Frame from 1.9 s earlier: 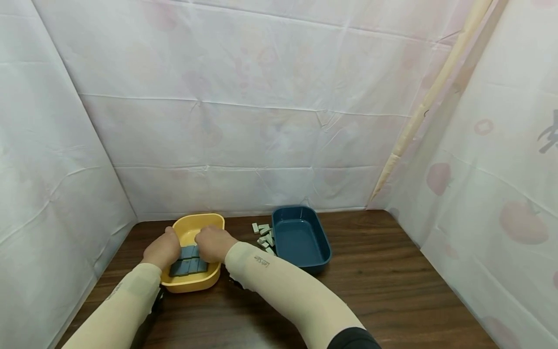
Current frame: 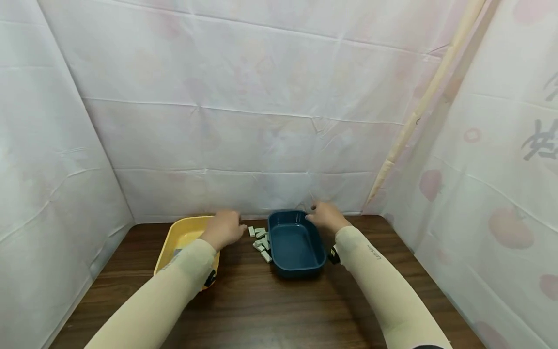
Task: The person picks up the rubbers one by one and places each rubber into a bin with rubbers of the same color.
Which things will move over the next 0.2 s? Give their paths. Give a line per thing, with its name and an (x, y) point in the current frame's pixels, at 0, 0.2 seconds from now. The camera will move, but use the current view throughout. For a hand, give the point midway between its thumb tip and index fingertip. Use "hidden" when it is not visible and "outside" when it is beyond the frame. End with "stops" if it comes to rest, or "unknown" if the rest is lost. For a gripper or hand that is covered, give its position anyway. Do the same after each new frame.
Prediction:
left hand: (240, 227) (255, 237)

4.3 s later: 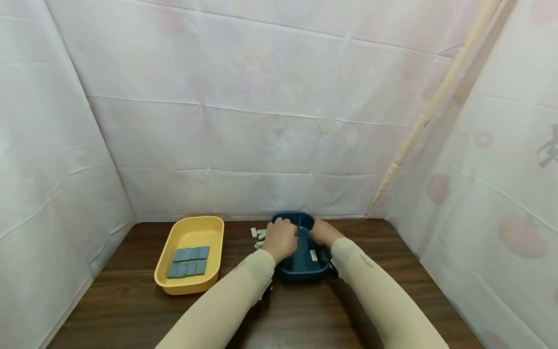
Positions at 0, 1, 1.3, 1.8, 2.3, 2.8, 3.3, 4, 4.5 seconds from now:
pale green rubber: (260, 244) hidden hidden hidden hidden hidden (265, 232) (284, 239) (300, 255)
left hand: (294, 241) (262, 244) (260, 245) (257, 251) (258, 250) (258, 250) (260, 239) (284, 243) (296, 256)

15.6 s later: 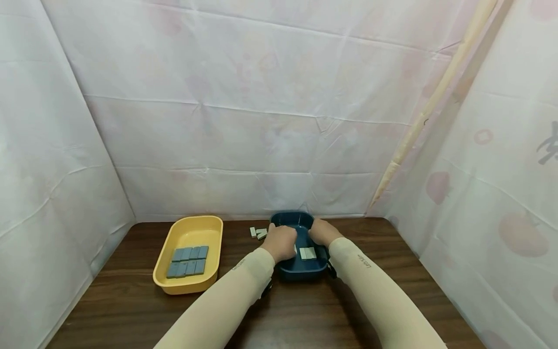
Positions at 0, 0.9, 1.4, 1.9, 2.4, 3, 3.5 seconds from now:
left hand: (290, 251) (297, 257) (279, 229) (265, 235) (265, 236) (262, 244) (261, 235)

